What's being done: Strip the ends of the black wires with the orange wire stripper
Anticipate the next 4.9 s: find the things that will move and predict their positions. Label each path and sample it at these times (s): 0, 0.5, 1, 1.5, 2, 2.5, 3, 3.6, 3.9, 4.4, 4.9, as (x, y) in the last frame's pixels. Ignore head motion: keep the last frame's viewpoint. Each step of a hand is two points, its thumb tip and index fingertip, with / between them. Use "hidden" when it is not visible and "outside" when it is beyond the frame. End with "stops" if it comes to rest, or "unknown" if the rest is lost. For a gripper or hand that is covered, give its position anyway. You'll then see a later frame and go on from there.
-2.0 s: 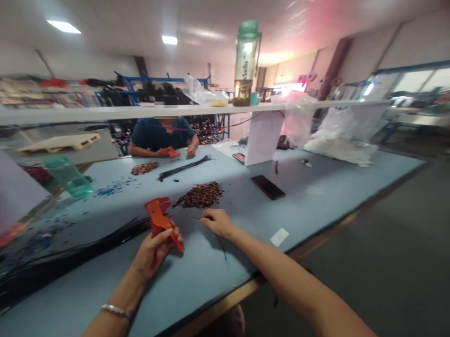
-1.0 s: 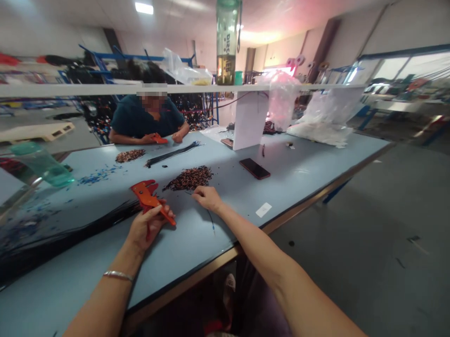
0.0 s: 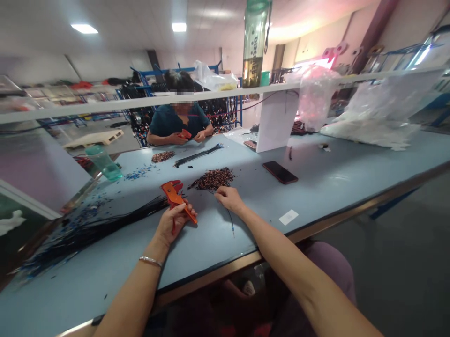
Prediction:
orange wire stripper: (177, 202) (178, 201) (187, 204) (189, 204) (192, 205) (192, 206) (190, 206) (190, 207) stops
single black wire: (226, 210) (224, 211) (227, 213) (221, 206) (223, 204) (219, 210) (218, 208) (217, 208) (219, 207) (221, 206) (224, 199)
left hand: (187, 205)/(188, 202) (187, 205)/(188, 202) (189, 210)/(197, 207) (192, 211)/(199, 207) (195, 214)/(202, 210) (195, 214)/(202, 211) (194, 215)/(200, 211) (193, 216)/(201, 212) (194, 214)/(201, 210) (194, 214)/(201, 210) (193, 218)/(206, 211)

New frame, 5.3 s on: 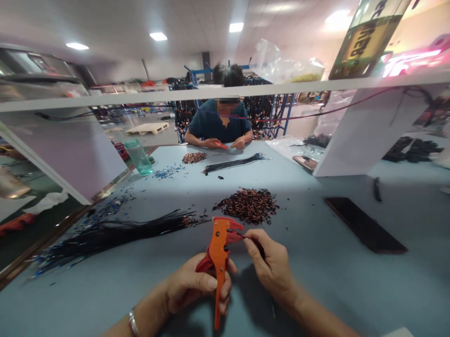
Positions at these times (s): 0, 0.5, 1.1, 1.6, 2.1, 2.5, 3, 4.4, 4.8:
orange wire stripper: (219, 258) (216, 253) (213, 250) (214, 250) (209, 247) (211, 246) (202, 238) (216, 253) (217, 256)
single black wire: (264, 255) (259, 259) (254, 267) (255, 266) (250, 274) (250, 272) (254, 258) (270, 246) (271, 247)
left hand: (218, 286)/(236, 271) (217, 276)/(234, 263) (216, 268)/(228, 255) (217, 271)/(230, 254) (215, 268)/(227, 252) (215, 268)/(225, 254) (207, 252)/(218, 244) (219, 279)/(232, 261) (219, 289)/(231, 272)
right hand: (248, 240)/(243, 243) (243, 247)/(240, 252) (237, 256)/(236, 263) (238, 255)/(235, 261) (234, 260)/(232, 271) (235, 258)/(232, 269) (235, 250)/(236, 261) (250, 232)/(250, 242) (251, 233)/(251, 242)

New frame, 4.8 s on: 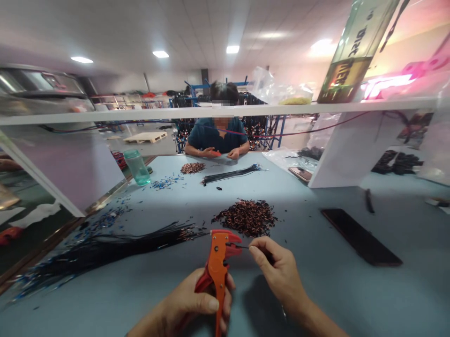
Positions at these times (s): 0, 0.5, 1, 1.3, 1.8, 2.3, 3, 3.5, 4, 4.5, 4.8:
orange wire stripper: (217, 271) (218, 272) (215, 264) (211, 260) (216, 267) (219, 274) stops
single black wire: (272, 261) (269, 265) (263, 265) (260, 267) (270, 262) (270, 268) (270, 268) (271, 268) stops
left hand: (220, 308)/(232, 289) (222, 310)/(234, 289) (218, 288)/(227, 274) (215, 274)/(224, 266) (218, 294)/(230, 277) (222, 308)/(236, 286) (223, 315)/(235, 290) (227, 311)/(234, 299) (230, 312)/(229, 302) (232, 308)/(228, 307) (233, 310)/(224, 313)
right hand: (251, 247)/(251, 257) (249, 250)/(247, 259) (242, 251)/(246, 262) (240, 254)/(244, 266) (250, 246)/(252, 256) (249, 252)/(249, 261) (249, 252)/(248, 261) (250, 253)/(248, 264) stops

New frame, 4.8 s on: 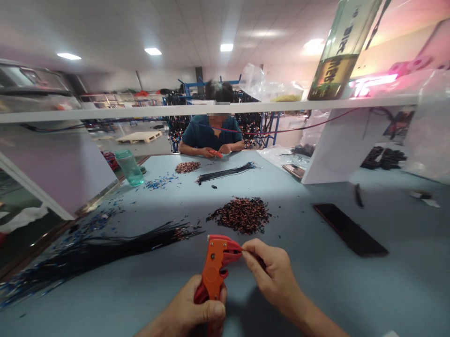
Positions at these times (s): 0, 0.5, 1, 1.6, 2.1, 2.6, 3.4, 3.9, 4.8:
orange wire stripper: (212, 275) (211, 273) (204, 263) (213, 272) (212, 273) (209, 267) (210, 266) (210, 264) (213, 273)
single black wire: (265, 266) (263, 269) (260, 265) (257, 269) (254, 273) (256, 266) (253, 266) (253, 265) (259, 270)
left hand: (226, 307)/(219, 311) (226, 301)/(216, 302) (215, 277)/(217, 276) (219, 301)/(226, 291) (218, 308)/(227, 295) (217, 300)/(225, 287) (221, 297)/(224, 280) (220, 293)/(224, 279) (221, 309)/(229, 290)
right hand: (245, 251)/(242, 262) (245, 251)/(241, 262) (241, 250)/(239, 259) (237, 258)/(236, 269) (232, 263)/(227, 272) (236, 256)/(234, 264) (235, 254)/(237, 265) (234, 253)/(235, 264) (237, 258)/(237, 269)

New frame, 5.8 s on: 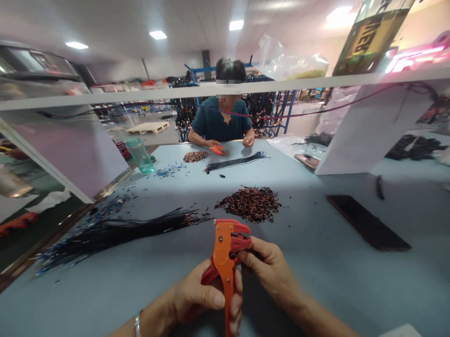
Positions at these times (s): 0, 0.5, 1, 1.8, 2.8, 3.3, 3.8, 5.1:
orange wire stripper: (224, 263) (223, 263) (224, 264) (225, 264) (223, 255) (219, 250) (215, 245) (219, 256)
single black wire: (262, 258) (259, 259) (259, 259) (257, 259) (254, 256) (253, 254) (260, 249) (263, 259)
left hand: (225, 303)/(241, 289) (229, 300)/(241, 292) (231, 291)/(237, 291) (233, 288)/(239, 289) (236, 270)/(235, 277) (231, 253)/(227, 266) (219, 254)/(226, 255) (228, 290)/(236, 271)
right hand: (235, 252)/(229, 256) (234, 253)/(228, 257) (233, 253)/(228, 258) (233, 251)/(226, 255) (230, 249)/(226, 249) (232, 246)/(231, 252) (240, 241)/(239, 244) (241, 247)/(237, 254)

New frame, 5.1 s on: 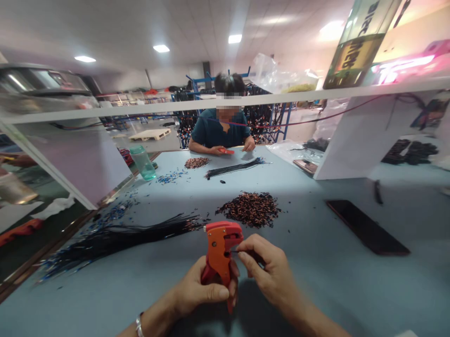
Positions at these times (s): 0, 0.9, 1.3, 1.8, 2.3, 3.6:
orange wire stripper: (219, 260) (197, 234) (201, 236) (208, 242) (222, 262) (224, 263)
single black wire: (262, 264) (263, 266) (259, 256) (274, 239) (276, 249) (271, 256)
left hand: (229, 294)/(237, 276) (202, 241)/(211, 235) (208, 249)/(217, 241) (222, 263)/(224, 249) (230, 298)/(238, 278) (234, 300)/(239, 282)
right hand: (241, 251)/(237, 259) (242, 255)/(238, 261) (245, 243)/(241, 247) (256, 229)/(254, 232) (255, 238)/(254, 246) (257, 242)/(250, 246)

